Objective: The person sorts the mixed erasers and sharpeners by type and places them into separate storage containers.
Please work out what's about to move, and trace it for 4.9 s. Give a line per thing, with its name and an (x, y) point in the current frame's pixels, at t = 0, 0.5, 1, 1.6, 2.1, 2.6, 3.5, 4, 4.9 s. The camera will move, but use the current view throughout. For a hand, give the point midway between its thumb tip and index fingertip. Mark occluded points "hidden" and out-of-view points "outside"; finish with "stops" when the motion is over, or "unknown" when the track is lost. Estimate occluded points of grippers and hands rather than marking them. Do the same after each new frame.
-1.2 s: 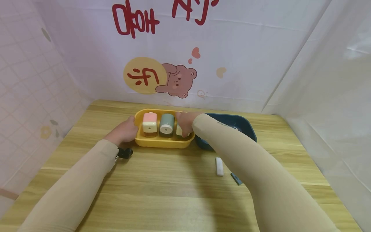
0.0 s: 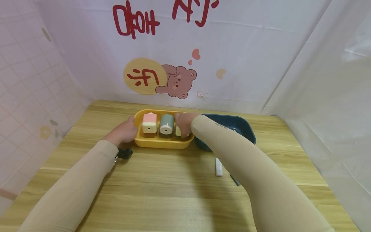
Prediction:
right hand: (180, 129) (180, 130) (181, 129) (184, 119) (197, 111) (213, 108) (244, 111) (251, 120) (250, 131)

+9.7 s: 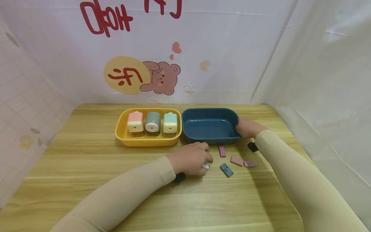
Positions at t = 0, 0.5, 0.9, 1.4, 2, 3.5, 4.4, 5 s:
white eraser: (206, 166) (210, 151) (209, 131) (210, 116) (211, 115) (203, 129) (200, 131) (199, 128)
left hand: (209, 168) (213, 154) (213, 135) (213, 120) (212, 117) (202, 130) (203, 130) (208, 123)

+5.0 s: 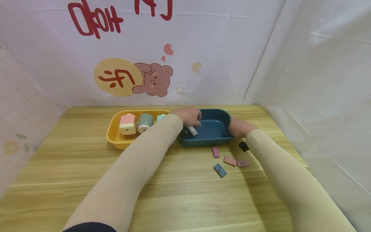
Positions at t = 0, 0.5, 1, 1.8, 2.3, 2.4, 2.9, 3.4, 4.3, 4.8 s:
left hand: (201, 123) (208, 125) (216, 133) (222, 156) (220, 159) (220, 160) (218, 161) stops

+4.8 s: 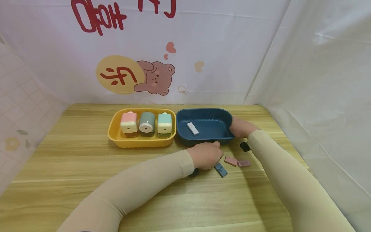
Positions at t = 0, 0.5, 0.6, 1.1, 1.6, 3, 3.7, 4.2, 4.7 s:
magenta eraser: hidden hidden hidden hidden hidden (220, 131) (212, 117) (207, 112) (202, 108)
left hand: (218, 160) (218, 159) (218, 158) (218, 156) (222, 158) (221, 133) (213, 120) (208, 113) (205, 111)

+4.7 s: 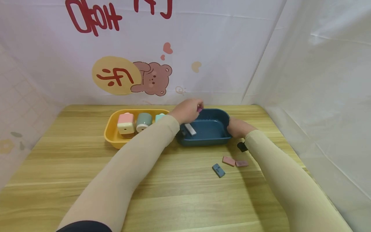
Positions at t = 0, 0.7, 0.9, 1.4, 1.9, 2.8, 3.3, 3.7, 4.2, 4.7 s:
magenta eraser: (199, 109) (198, 115) hidden hidden hidden (200, 129) stops
left hand: (202, 112) (200, 116) (199, 118) (201, 121) (200, 123) (203, 126) (210, 120) (214, 119) (219, 128) (221, 144)

